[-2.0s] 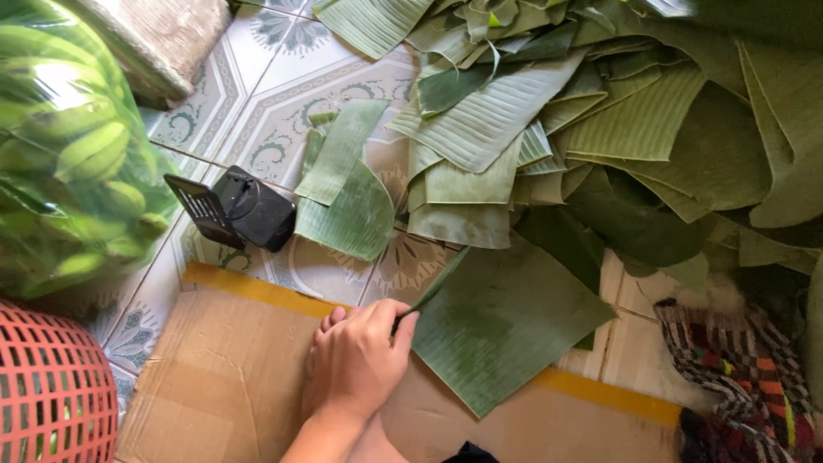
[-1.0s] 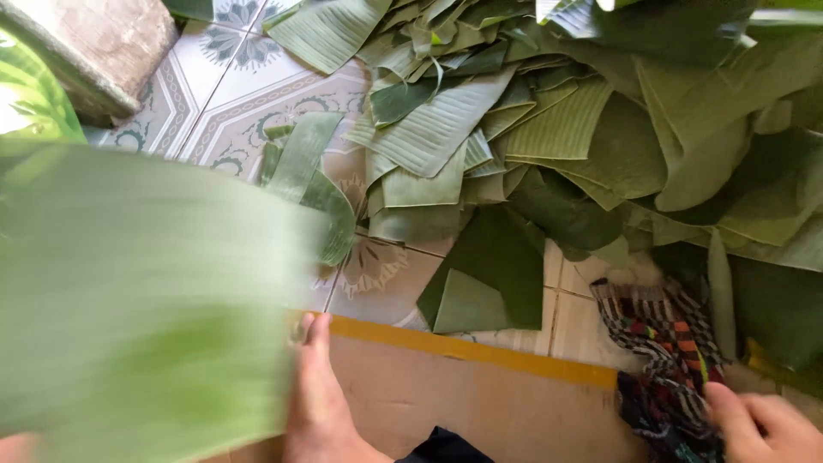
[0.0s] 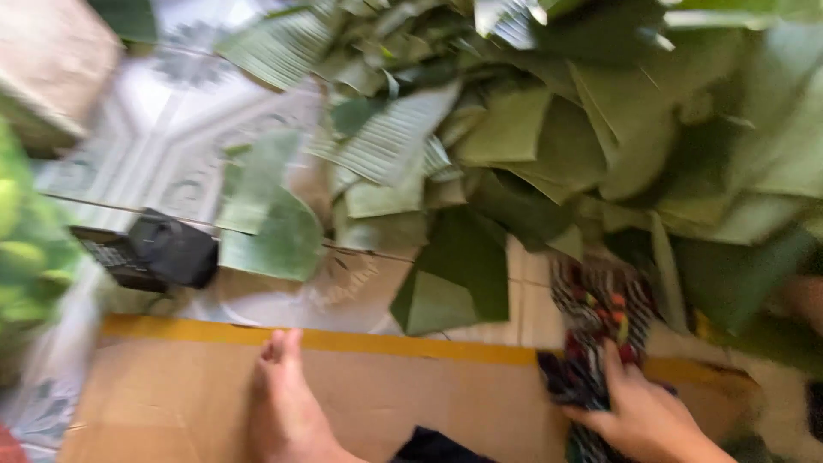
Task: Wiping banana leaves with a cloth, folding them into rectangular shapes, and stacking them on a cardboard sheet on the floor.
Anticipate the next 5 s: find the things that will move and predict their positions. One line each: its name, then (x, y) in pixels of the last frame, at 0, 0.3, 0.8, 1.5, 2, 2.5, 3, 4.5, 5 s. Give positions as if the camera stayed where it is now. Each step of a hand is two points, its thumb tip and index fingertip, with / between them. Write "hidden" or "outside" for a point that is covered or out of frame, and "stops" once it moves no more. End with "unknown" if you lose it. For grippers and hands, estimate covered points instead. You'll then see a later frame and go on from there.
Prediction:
multicolored patterned cloth: (597, 350) (612, 352) (618, 348) (615, 346) stops
left hand: (301, 342)/(300, 348) (305, 332)/(319, 333) (308, 339)/(325, 339) (307, 334)/(319, 337) (307, 333)/(321, 337) (306, 333)/(317, 335) (306, 334)/(319, 334) (319, 338)/(324, 331) (328, 342)/(331, 332)
right hand: (576, 418)/(615, 344) (576, 408)/(630, 349) (578, 401)/(634, 344) (578, 403)/(635, 344) (578, 401)/(633, 341) (578, 399)/(634, 340) stops

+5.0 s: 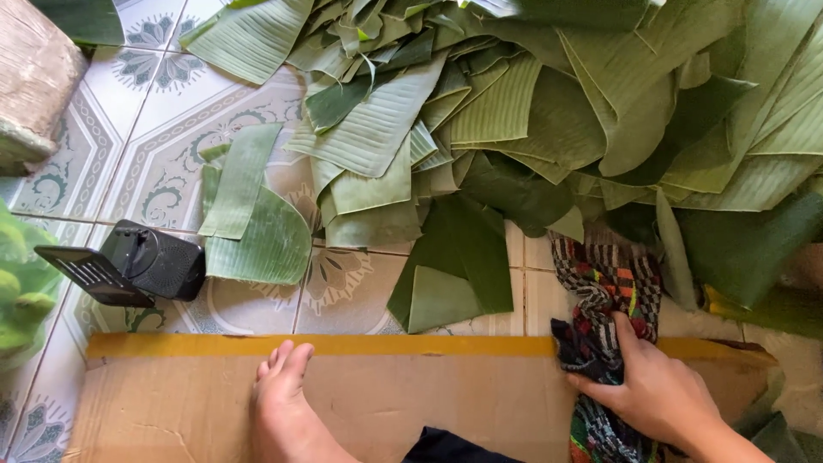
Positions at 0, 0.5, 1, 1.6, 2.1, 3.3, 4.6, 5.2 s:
left hand: (299, 358)/(304, 344) (299, 355)/(294, 346) (303, 356)/(302, 342) (301, 357)/(294, 347) (313, 366)/(312, 350) (311, 366)/(312, 350) (302, 358)/(302, 348) (313, 368)/(316, 352)

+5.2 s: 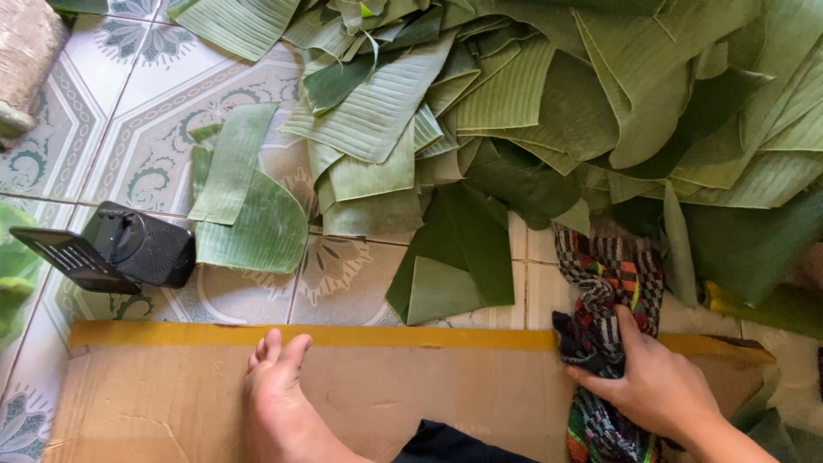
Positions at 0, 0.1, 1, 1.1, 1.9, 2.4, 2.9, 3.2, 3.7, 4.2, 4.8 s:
left hand: (308, 358)/(311, 342) (313, 360)/(312, 343) (306, 353)/(307, 337) (301, 350)/(302, 335) (293, 347)/(296, 334) (296, 345)/(281, 336) (297, 343)/(297, 328) (294, 342)/(290, 330) (294, 357)/(306, 336) (300, 351)/(304, 334) (299, 359)/(308, 338)

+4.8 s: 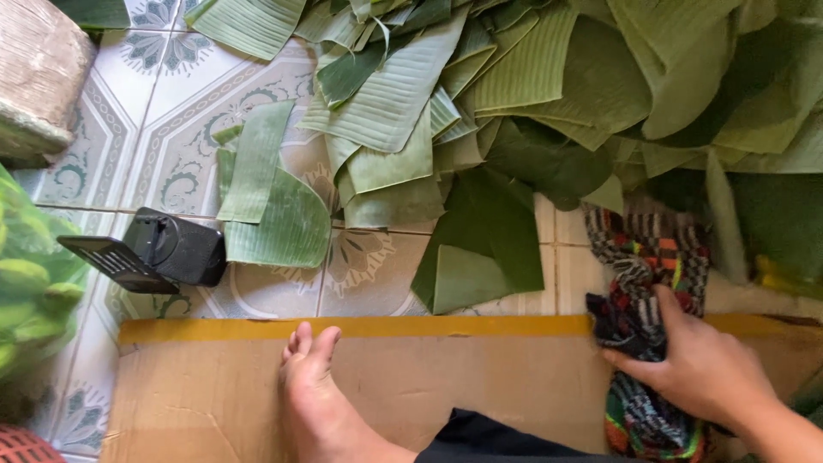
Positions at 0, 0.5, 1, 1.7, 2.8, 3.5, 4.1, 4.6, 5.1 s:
banana leaf piece with a curved edge: (280, 217) (280, 217) (280, 217) (280, 217) (280, 217) (259, 190) (618, 335) (482, 309) (473, 316)
narrow banana leaf strip: (255, 162) (255, 162) (255, 162) (255, 162) (255, 162) (246, 145) (175, 155) stops
multicolored patterned cloth: (640, 313) (641, 313) (641, 309) (639, 306) (649, 298) (652, 275) (648, 236) (642, 292) (646, 292)
left hand: (327, 354)/(335, 334) (316, 344)/(328, 322) (310, 334)/(323, 313) (319, 341)/(324, 322) (330, 332)/(319, 323) (250, 249)/(252, 256) (354, 354)/(343, 346) (400, 350)/(381, 318) (430, 371)/(412, 331)
right hand: (608, 361)/(674, 289) (607, 359)/(672, 288) (609, 358)/(670, 287) (607, 354)/(671, 284) (618, 354)/(680, 287) (658, 325)/(675, 280) (658, 339)/(673, 329) (610, 344)/(669, 275) (612, 344)/(673, 278)

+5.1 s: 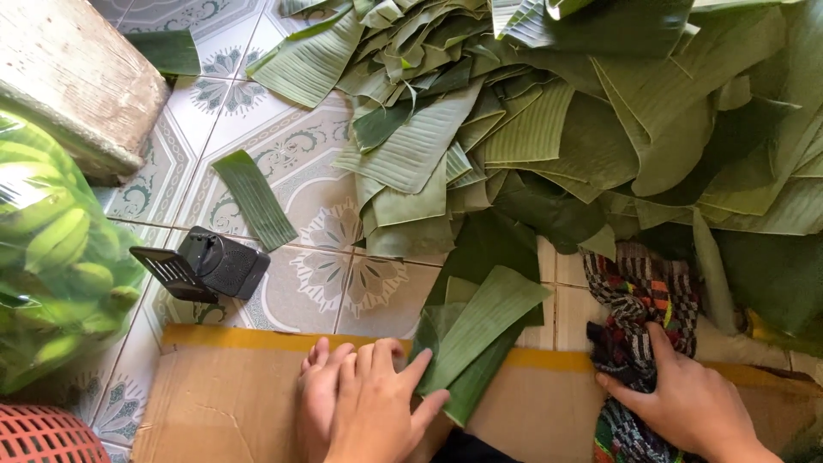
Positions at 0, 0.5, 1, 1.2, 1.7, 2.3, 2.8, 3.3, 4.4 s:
banana leaf piece with a curved edge: (476, 345) (470, 340) (502, 374) (470, 356) (522, 369) (457, 333) (464, 336) (480, 346) (493, 364)
multicolored patterned cloth: (638, 337) (638, 337) (637, 332) (637, 337) (638, 318) (635, 337) stops
left hand: (436, 390)/(422, 354) (410, 375)/(412, 344) (395, 364)/(395, 337) (373, 358)/(379, 337) (387, 365)/(377, 347) (366, 373)/(396, 336) (390, 381)/(402, 342) (395, 379)/(389, 327) (396, 370)/(391, 368)
right hand: (605, 382)/(664, 326) (603, 379)/(662, 324) (611, 380)/(658, 325) (604, 382)/(659, 327) (646, 389)/(664, 368) (603, 383)/(658, 328) (602, 381)/(657, 326) stops

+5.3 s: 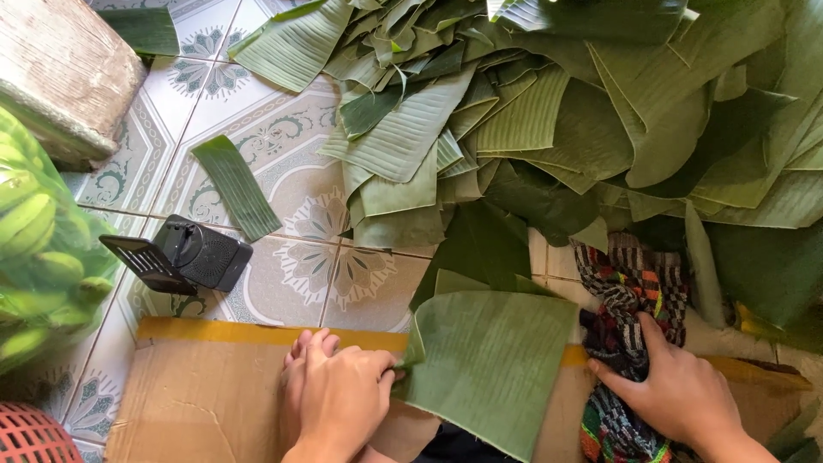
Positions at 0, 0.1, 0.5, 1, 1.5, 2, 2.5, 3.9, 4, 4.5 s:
left hand: (385, 373)/(389, 364) (386, 366)/(391, 358) (413, 365)/(386, 340) (417, 365)/(377, 360) (396, 372)/(378, 366) (384, 361)/(384, 357) (401, 368)/(382, 350) (408, 356)/(385, 354) (412, 360)/(383, 365) (391, 353)/(384, 356)

